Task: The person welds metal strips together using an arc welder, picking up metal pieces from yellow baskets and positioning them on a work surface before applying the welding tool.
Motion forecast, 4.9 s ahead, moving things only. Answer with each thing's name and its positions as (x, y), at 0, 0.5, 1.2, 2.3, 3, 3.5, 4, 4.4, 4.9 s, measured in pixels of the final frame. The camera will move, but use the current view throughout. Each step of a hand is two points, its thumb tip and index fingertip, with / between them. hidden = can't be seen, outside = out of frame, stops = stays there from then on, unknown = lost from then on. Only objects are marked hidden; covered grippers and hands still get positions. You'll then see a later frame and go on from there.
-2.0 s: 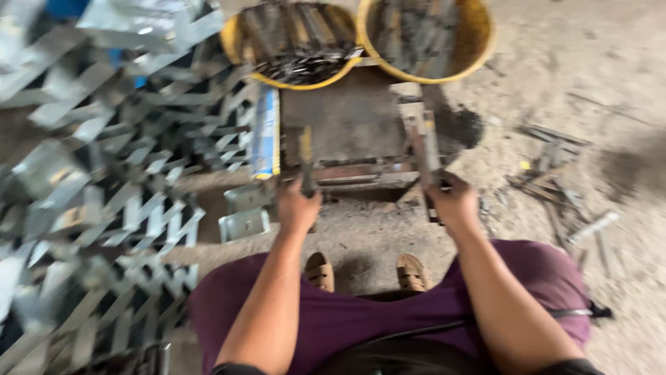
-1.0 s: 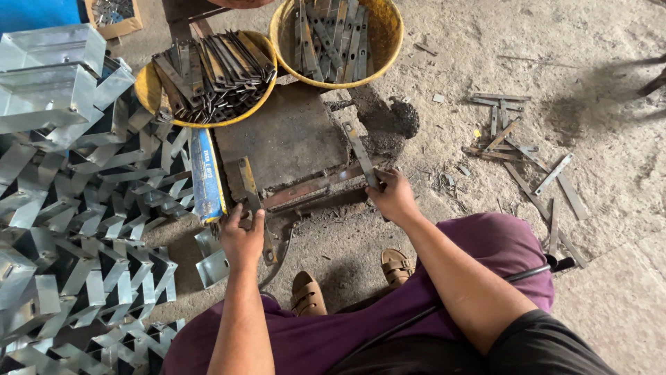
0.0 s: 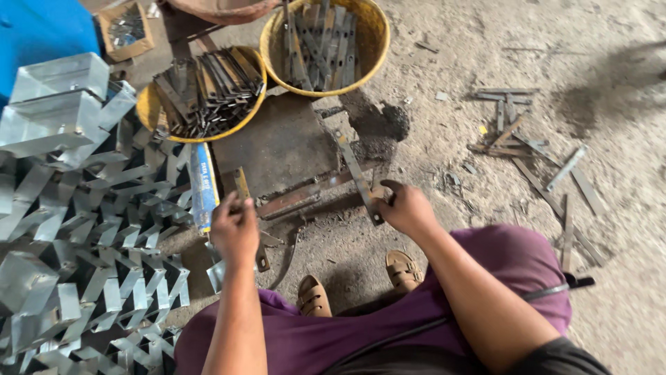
slotted flat steel crossbar: hidden hidden (314, 56) (329, 213) (301, 197) (300, 195) (302, 195) (292, 197) (303, 197)
left hand: (250, 203)/(236, 195) (342, 90)/(332, 96) (323, 67)/(330, 75) (318, 227)/(323, 210) (308, 201)/(308, 186) (309, 200)/(309, 188) (309, 200)/(310, 186) (289, 210)/(291, 184) (269, 219)/(264, 186)
right hand: (376, 203)/(384, 183) (376, 204)/(385, 181) (378, 195)/(381, 173) (383, 181)/(374, 170) (381, 180)/(384, 166) (381, 179)/(385, 166) (378, 182)/(381, 164) (340, 175)/(337, 152) (352, 180)/(329, 166)

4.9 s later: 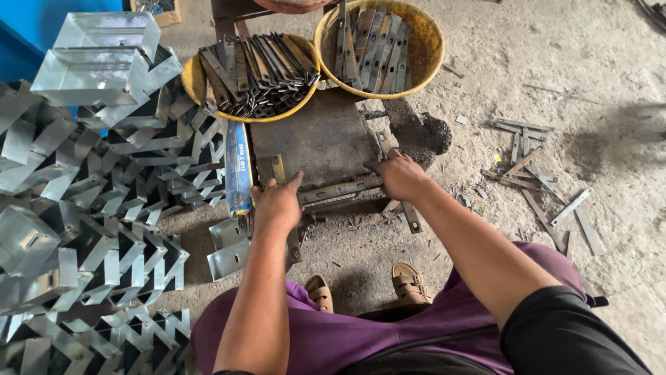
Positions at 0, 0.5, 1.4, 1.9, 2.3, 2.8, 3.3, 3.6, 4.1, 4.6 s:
black welding electrode holder with cable: (597, 301) (613, 279) (648, 230) (539, 228) (511, 220) (512, 219) (518, 216) (529, 219) (520, 214) (519, 217)
left hand: (301, 208)/(300, 173) (304, 208)/(301, 172) (360, 224)/(355, 186) (361, 224)/(352, 184) (361, 218)/(351, 181) stops
right hand: (390, 181)/(367, 163) (445, 189)/(454, 153) (637, 223)/(634, 205) (471, 232)/(502, 203) (455, 229)/(492, 196) (458, 227)/(491, 195) (461, 226)/(489, 193) (466, 224)/(487, 193) (464, 223)/(490, 190) (465, 223)/(483, 196)

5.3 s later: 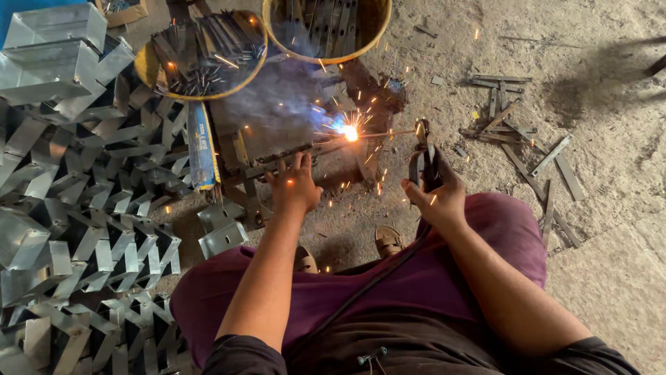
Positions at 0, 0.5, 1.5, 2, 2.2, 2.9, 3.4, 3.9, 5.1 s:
flat steel strip with yellowish rusty end: (248, 177) (248, 177) (248, 177) (248, 177) (248, 177) (248, 177) (248, 177) (248, 177) (230, 186)
flat grey steel strip with end holes: (356, 144) (356, 144) (356, 144) (356, 144) (356, 144) (356, 144) (356, 144) (356, 144) (334, 147)
slotted flat steel crossbar: (300, 157) (302, 155) (303, 157) (305, 153) (304, 154) (306, 154) (308, 154) (306, 153) (282, 162)
black welding electrode holder with cable: (426, 160) (434, 151) (229, 241) (224, 239) (223, 241) (229, 238) (233, 236) (233, 232) (434, 155)
left hand: (320, 190)/(305, 153) (320, 190)/(307, 153) (315, 186)/(308, 154) (320, 181)/(312, 152) (318, 179)/(310, 152) (320, 182)/(312, 154) (319, 180)/(315, 151) (314, 181)/(310, 148) (286, 160)/(291, 155)
right hand: (406, 182)/(426, 150) (411, 169)/(425, 148) (258, 254)/(229, 237) (246, 255)/(225, 239) (245, 254)/(221, 241) (255, 251)/(232, 235) (254, 246)/(248, 239) (254, 242)/(251, 237) (432, 143)/(435, 143)

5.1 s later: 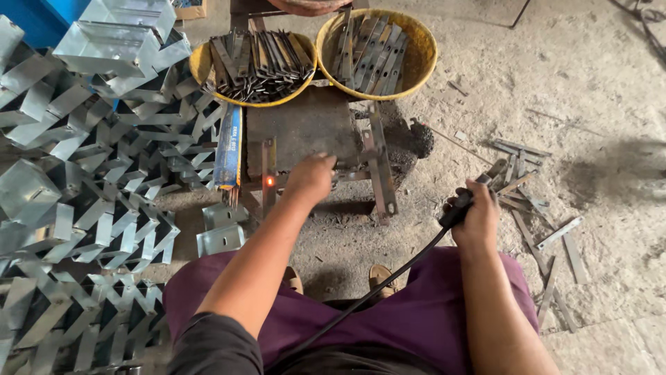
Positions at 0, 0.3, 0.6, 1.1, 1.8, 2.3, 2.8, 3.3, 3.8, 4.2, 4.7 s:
flat steel strip with yellowish rusty end: (270, 179) (326, 179) (325, 174) (330, 170) (329, 170) (330, 175) (333, 174) (337, 169) (217, 138) (254, 104) (265, 103)
flat grey steel strip with end holes: (376, 167) (282, 114) (247, 117) (255, 113) (264, 109) (264, 110) (264, 108) (264, 110) (345, 168) (330, 172) (330, 176)
slotted flat steel crossbar: (323, 169) (301, 150) (284, 137) (288, 133) (295, 129) (295, 133) (298, 131) (301, 130) (289, 145) (297, 139) (301, 134)
black welding electrode holder with cable: (470, 196) (419, 189) (389, 192) (374, 189) (373, 187) (373, 189) (375, 188) (394, 180) (422, 178) (383, 191) (381, 191)
left hand: (328, 168)/(333, 165) (308, 144)/(308, 133) (290, 145)/(289, 133) (296, 142)/(295, 133) (303, 142)/(303, 131) (303, 141)/(301, 130) (306, 141)/(304, 129) (309, 136)/(307, 129) (293, 152)/(315, 145) (311, 151)/(308, 153) (318, 151)/(317, 149)
right hand: (471, 184)/(472, 185) (397, 206)/(429, 174) (369, 215)/(396, 171) (360, 210)/(374, 177) (360, 212)/(382, 171) (360, 211)/(384, 169) (361, 212)/(384, 170) (374, 200)/(400, 165) (399, 192)/(421, 173) (366, 214)/(389, 170) (368, 212)/(387, 173)

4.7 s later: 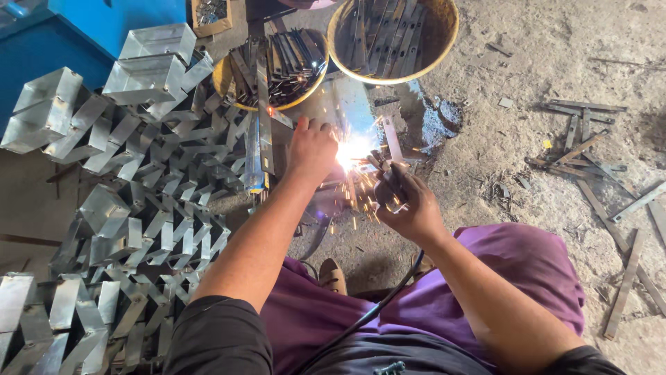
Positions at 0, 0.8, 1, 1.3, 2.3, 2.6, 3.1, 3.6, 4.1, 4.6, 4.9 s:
flat steel strip with yellowish rusty end: (264, 111) (267, 111) (267, 112) (268, 112) (253, 118) (330, 104) (538, 66) (595, 136) hidden hidden hidden
flat grey steel strip with end holes: (349, 170) (350, 168) (350, 169) (351, 168) (347, 167) (350, 174) (593, 179) (583, 179) hidden hidden hidden
slotted flat steel crossbar: (306, 134) (306, 133) (306, 134) (308, 134) (300, 142) (310, 173) (583, 117) (590, 163) hidden hidden hidden
black welding electrode holder with cable: (389, 183) (390, 183) (391, 182) (392, 182) (467, 168) (633, 239) (600, 351) (596, 337) stops
left hand: (327, 148)/(327, 147) (328, 152)/(327, 145) (328, 147)/(328, 143) (328, 147)/(328, 147) (326, 146)/(324, 145) (306, 177)/(318, 164) (538, 133)/(563, 122) (382, 230)/(381, 216) (372, 238)/(374, 221) (374, 221)/(377, 210) (367, 218)/(372, 210)
right hand: (378, 206)/(394, 164) (377, 209)/(397, 166) (377, 208)/(395, 166) (377, 208)/(393, 167) (440, 171)/(456, 153) (638, 220)/(619, 218) (604, 338)/(567, 329) (636, 320)/(652, 333) (403, 171)/(413, 163) (277, 130)/(282, 120) (257, 104)/(265, 95)

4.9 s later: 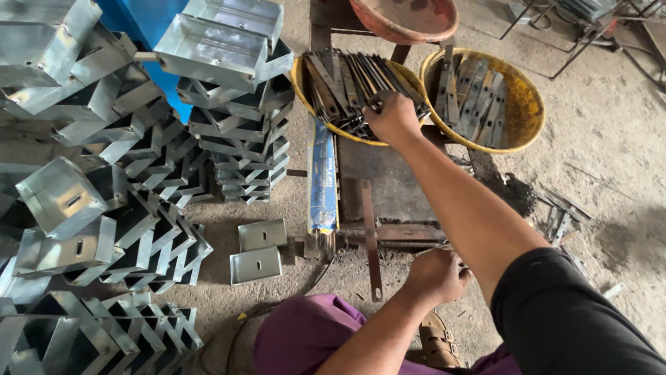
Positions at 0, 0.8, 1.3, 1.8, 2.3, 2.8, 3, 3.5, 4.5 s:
flat blue-grey steel strip: hidden (348, 82) (366, 90) (423, 243) (382, 214) (351, 217) stops
flat silver-grey steel strip: hidden (350, 82) (371, 92) (432, 236) (510, 213) (507, 223) (501, 221) (480, 214) (467, 222)
left hand: (473, 273)/(469, 263) (471, 268)/(465, 258) (463, 243)/(452, 244) (430, 238)/(431, 235) (386, 252)/(369, 228) (359, 240)/(345, 222) (358, 240)/(345, 224) (358, 229)/(332, 218) (357, 235)/(341, 212)
right hand: (365, 110)/(373, 104) (355, 113)/(357, 102) (398, 117)/(407, 107) (472, 273)/(470, 259) (531, 281)/(534, 254) (482, 265)/(480, 250) (479, 265)/(478, 251) (474, 260)/(474, 243) (466, 262)/(471, 241)

